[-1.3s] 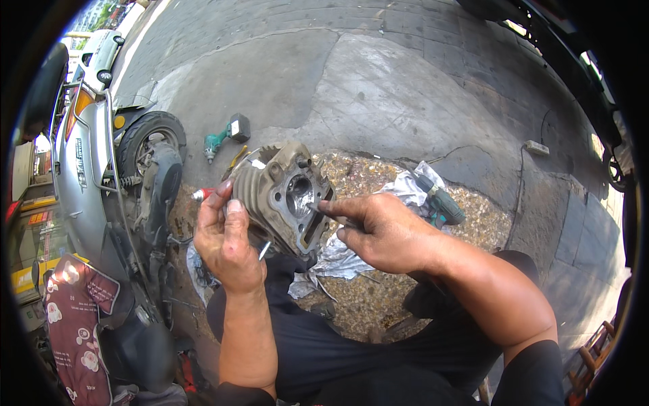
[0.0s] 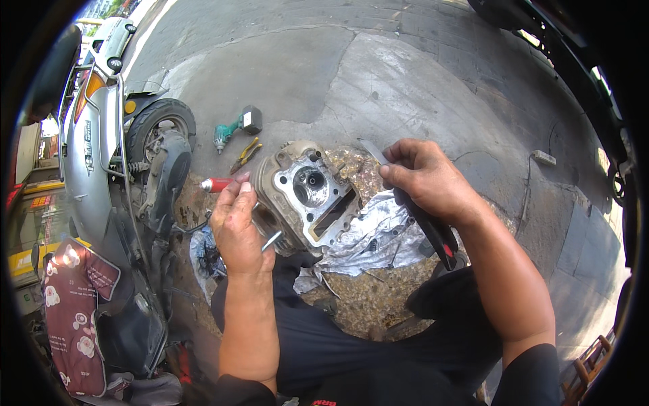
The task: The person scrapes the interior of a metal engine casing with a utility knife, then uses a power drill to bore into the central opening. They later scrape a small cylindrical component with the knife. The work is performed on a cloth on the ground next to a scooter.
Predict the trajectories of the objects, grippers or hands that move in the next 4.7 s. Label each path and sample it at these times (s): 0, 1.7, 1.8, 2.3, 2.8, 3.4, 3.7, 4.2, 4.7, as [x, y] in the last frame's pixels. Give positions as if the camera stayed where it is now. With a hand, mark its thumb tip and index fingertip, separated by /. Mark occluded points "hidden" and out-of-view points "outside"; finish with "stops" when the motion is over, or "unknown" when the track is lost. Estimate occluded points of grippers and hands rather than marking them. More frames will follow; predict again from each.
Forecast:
finned metal engine cylinder head: [302, 198] [328, 210] [327, 210] [361, 227] [376, 217] [328, 190] [325, 190] stops
black and red utility knife: [418, 208] [435, 203] [448, 196] [482, 185] [487, 179] [493, 172] [489, 170] [492, 173] [423, 268]
left hand: [246, 182]/[250, 170] [307, 185]/[304, 174] [318, 190]/[311, 179] [362, 208]/[356, 201] [375, 211]/[372, 198] [321, 177]/[313, 171] [315, 178]/[308, 171] [314, 195]/[289, 194] [333, 206]/[302, 210]
right hand: [379, 176]/[381, 169] [402, 183]/[405, 176] [411, 161]/[418, 157] [444, 138]/[448, 139] [455, 142]/[459, 146] [469, 147]/[474, 151] [467, 150]/[471, 153] [468, 152]/[472, 153] [404, 244]/[415, 245]

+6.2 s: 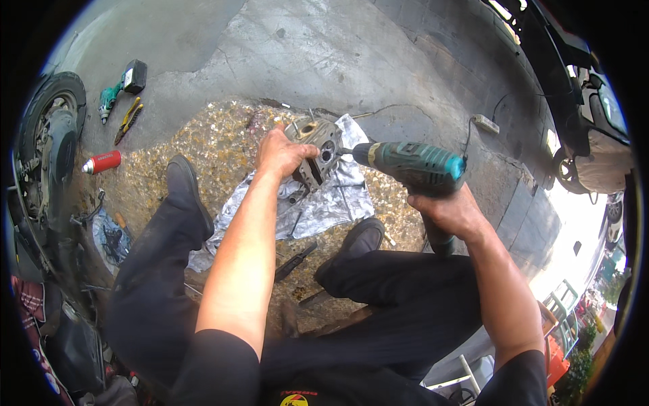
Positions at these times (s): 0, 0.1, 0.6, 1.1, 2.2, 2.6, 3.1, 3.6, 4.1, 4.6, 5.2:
teal and black cordless drill: [418, 171] [399, 175] [378, 189] [375, 189] [390, 190] [383, 179] [382, 181] [376, 183] [374, 178] [371, 175] [367, 174]
left hand: [316, 153]/[285, 129] [313, 153]/[284, 130] [311, 149]/[281, 130] [315, 148]/[281, 130] [313, 149]/[283, 133] [313, 150]/[279, 132] [313, 148]/[280, 132] [314, 146]/[275, 128] [309, 143]/[284, 131] [308, 140]/[287, 139] [304, 139]/[284, 136]
right hand: [412, 197]/[411, 175] [402, 204]/[397, 183] [389, 206]/[388, 192] [385, 204]/[388, 190] [390, 217]/[393, 202] [381, 204]/[389, 194] [379, 206]/[388, 194] [382, 207]/[383, 187] [381, 205]/[383, 182] [376, 197]/[377, 178] [370, 198]/[371, 181]

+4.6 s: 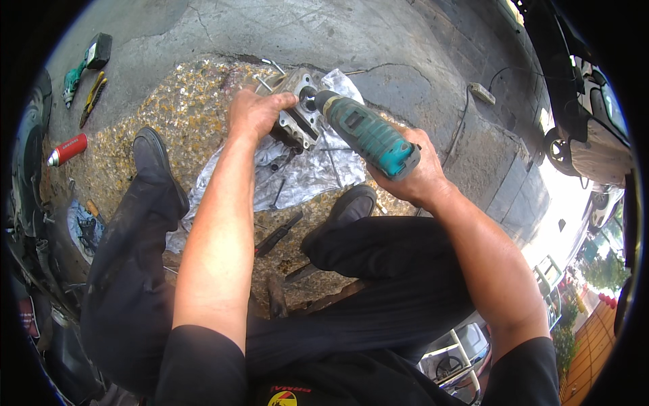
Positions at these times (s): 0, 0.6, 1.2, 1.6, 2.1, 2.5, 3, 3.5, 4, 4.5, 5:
teal and black cordless drill: [373, 139] [370, 139] [369, 132] [366, 119] [364, 119] [360, 122] [359, 121] [378, 134] [379, 133] [349, 176] [345, 183]
left hand: [292, 98]/[267, 99] [288, 98]/[264, 95] [282, 96]/[272, 100] [276, 95]/[274, 98] [273, 98]/[272, 101] [273, 98]/[272, 101] [274, 97]/[273, 102] [278, 108]/[269, 102] [281, 112]/[264, 106] [280, 113]/[261, 108] [280, 115]/[261, 112]
right hand: [374, 164]/[375, 142] [368, 164]/[368, 145] [363, 156]/[365, 138] [352, 144]/[356, 131] [341, 149]/[342, 130] [340, 151]/[341, 132] [335, 154]/[339, 133] [356, 165]/[358, 148] [355, 171]/[357, 162] [330, 203]/[334, 193] [320, 209]/[324, 194]

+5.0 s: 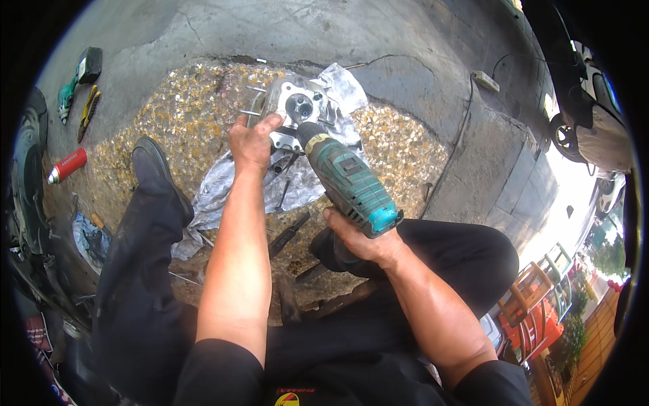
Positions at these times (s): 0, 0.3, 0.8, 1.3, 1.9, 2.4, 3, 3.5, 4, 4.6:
teal and black cordless drill: [351, 184] [350, 181] [362, 185] [366, 182] [375, 182] [354, 186] [352, 168] [402, 73] [400, 90] [403, 155]
left hand: [279, 115]/[260, 113] [275, 114]/[264, 113] [276, 113]/[263, 115] [276, 114]/[260, 117] [276, 114]/[264, 114] [278, 111]/[264, 114] [284, 110]/[257, 114] [297, 105]/[265, 105] [295, 106]/[263, 105] [298, 113]/[261, 114]
right hand: [326, 213]/[330, 197] [321, 212]/[325, 196] [333, 212]/[337, 193] [348, 210]/[350, 194] [352, 209]/[354, 199] [336, 208]/[340, 193] [335, 203]/[339, 181] [413, 108]/[397, 86] [408, 121]/[396, 105] [385, 186]/[381, 167]

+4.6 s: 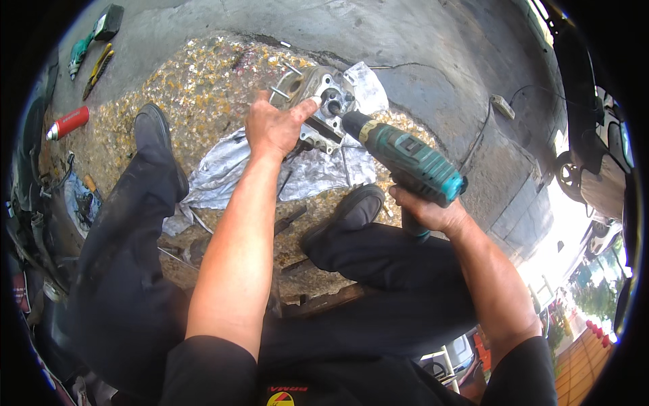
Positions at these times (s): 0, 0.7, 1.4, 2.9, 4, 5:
teal and black cordless drill: [414, 165] [378, 137] [418, 72] [387, 161] [409, 149] [419, 115]
left hand: [314, 104]/[276, 99] [323, 102]/[278, 90] [321, 103]/[283, 93] [290, 93]/[284, 101] [314, 100]/[286, 98] [312, 104]/[290, 97]
right hand: [390, 193]/[389, 173] [392, 174]/[394, 158] [428, 110]/[421, 100] [366, 183]/[367, 166] [393, 181]/[395, 160] [407, 153]/[402, 141]

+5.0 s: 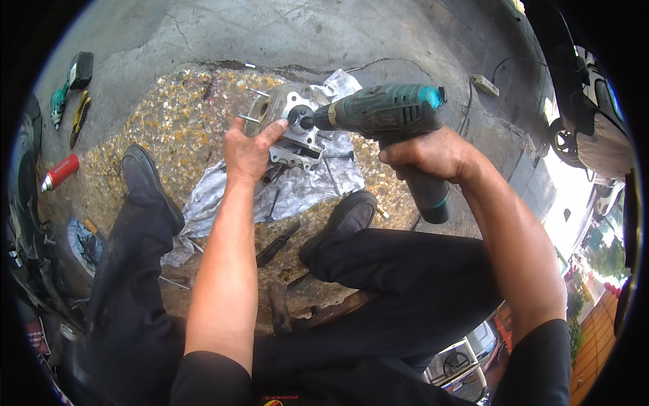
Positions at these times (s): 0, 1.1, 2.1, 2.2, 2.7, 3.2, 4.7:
finned metal engine cylinder head: [289, 125] [292, 123] [294, 119] [293, 121] [291, 121] [289, 120] [280, 115]
teal and black cordless drill: [391, 115] [432, 138] [391, 146] [385, 143] [385, 142] [406, 135] [341, 130]
left hand: [284, 122]/[263, 118] [283, 119]/[265, 114] [292, 122]/[260, 107] [288, 122]/[259, 108] [283, 124]/[263, 110] [282, 124]/[261, 112] [270, 114]/[258, 109]
right hand: [385, 157]/[379, 144] [417, 181]/[411, 154] [375, 178]/[366, 149] [377, 174]/[368, 149] [372, 177]/[364, 152] [395, 176]/[387, 154] [367, 160]/[367, 148]

